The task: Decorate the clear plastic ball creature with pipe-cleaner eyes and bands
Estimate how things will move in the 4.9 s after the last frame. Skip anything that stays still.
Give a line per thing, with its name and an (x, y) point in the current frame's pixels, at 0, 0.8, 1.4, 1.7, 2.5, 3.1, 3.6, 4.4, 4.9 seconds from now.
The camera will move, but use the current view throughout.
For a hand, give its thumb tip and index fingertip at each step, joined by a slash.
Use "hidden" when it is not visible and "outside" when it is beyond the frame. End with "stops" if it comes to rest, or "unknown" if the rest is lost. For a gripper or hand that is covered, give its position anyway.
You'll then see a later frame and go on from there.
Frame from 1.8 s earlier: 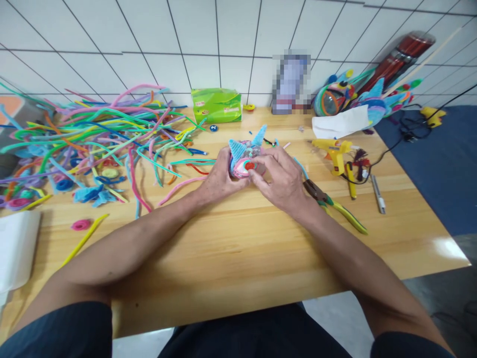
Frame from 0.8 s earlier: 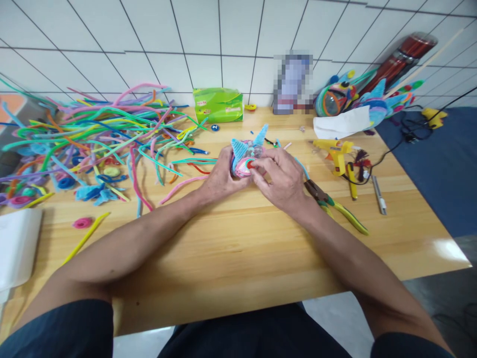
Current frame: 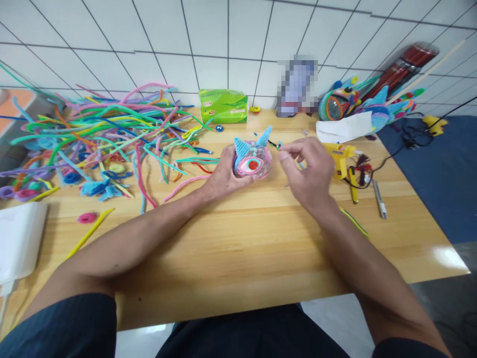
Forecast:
yellow hot glue gun: (342, 154) (340, 155) (351, 138) (321, 146) (312, 156) (312, 156) (312, 155) (313, 155) (326, 147)
left hand: (258, 178)/(248, 148) (262, 180)/(248, 149) (259, 180)/(250, 143) (258, 181)/(248, 144) (257, 179)/(247, 139) stops
right hand: (280, 152)/(279, 157) (334, 172)/(346, 172) (328, 157)/(331, 153) (302, 156)/(310, 160) (303, 168)/(306, 167) (303, 168)/(305, 166) (304, 168)/(306, 167) (304, 167)/(306, 167) (302, 158)/(305, 163)

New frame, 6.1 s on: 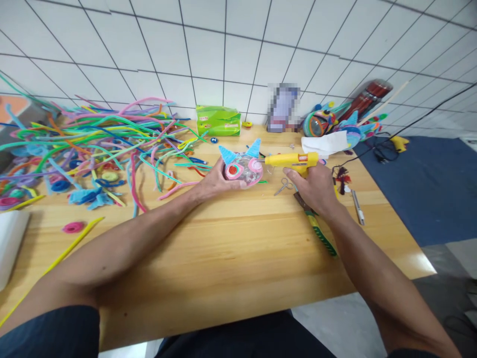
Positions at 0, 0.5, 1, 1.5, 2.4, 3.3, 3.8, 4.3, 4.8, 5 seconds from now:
clear plastic ball creature with blue ears: (244, 170) (243, 168) (235, 158) (229, 149) (246, 174) stops
yellow hot glue gun: (296, 160) (312, 166) (324, 170) stops
red and teal pipe-cleaner eye: hidden hidden hidden (252, 166) (281, 168) (263, 172) stops
left hand: (249, 186)/(241, 157) (249, 184)/(238, 157) (242, 166)/(237, 148) (237, 158)/(223, 142) (253, 190)/(244, 159) (253, 195)/(247, 159) stops

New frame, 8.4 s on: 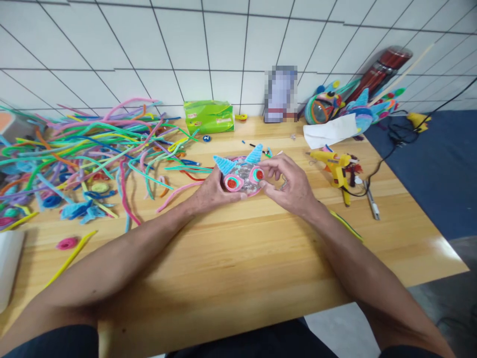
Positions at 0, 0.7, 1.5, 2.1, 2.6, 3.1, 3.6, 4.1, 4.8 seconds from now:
left hand: (249, 198)/(240, 158) (251, 197)/(239, 156) (253, 197)/(239, 155) (251, 197)/(238, 156) (254, 199)/(240, 154) (251, 197)/(240, 155) (253, 196)/(241, 157) (245, 196)/(229, 157) (248, 199)/(229, 152)

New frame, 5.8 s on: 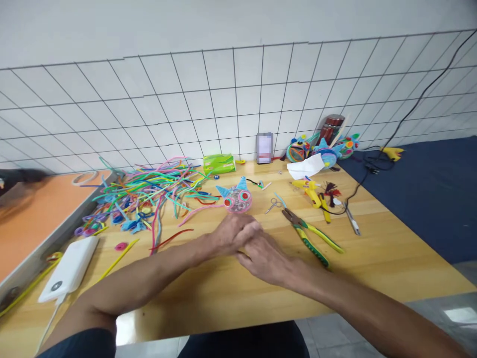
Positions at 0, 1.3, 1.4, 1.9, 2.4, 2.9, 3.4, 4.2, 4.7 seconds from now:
left hand: (258, 225)/(256, 236) (251, 246)/(234, 248) (250, 246)/(233, 248) (250, 246)/(234, 247) (251, 246)/(235, 249) (252, 246)/(234, 249) (252, 245)/(233, 251) (207, 194)/(202, 191) (235, 216)/(224, 193)
right hand: (235, 252)/(230, 242) (232, 291)/(235, 292) (232, 288)/(231, 288) (231, 286)/(229, 289) (236, 281)/(233, 284) (247, 272)/(236, 276) (247, 271)/(235, 276) (263, 206)/(263, 204) (245, 199)/(250, 191)

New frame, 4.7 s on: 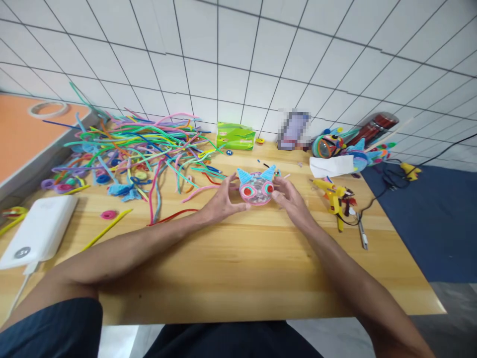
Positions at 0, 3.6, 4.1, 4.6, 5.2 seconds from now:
clear plastic ball creature with blue ears: (256, 189) (234, 129) (238, 136) (242, 142) (245, 149)
red and teal pipe-cleaner eye: (269, 188) (240, 110) (242, 118) (244, 125) (246, 132)
pliers with green and yellow handles: hidden hidden hidden (317, 232) (287, 219)
left hand: (252, 207)/(240, 176) (239, 135)/(232, 126) unknown
right hand: (270, 192)/(270, 180) (238, 179)/(234, 174) (258, 164)/(256, 160) (325, 236)/(322, 229) (293, 223)/(292, 223)

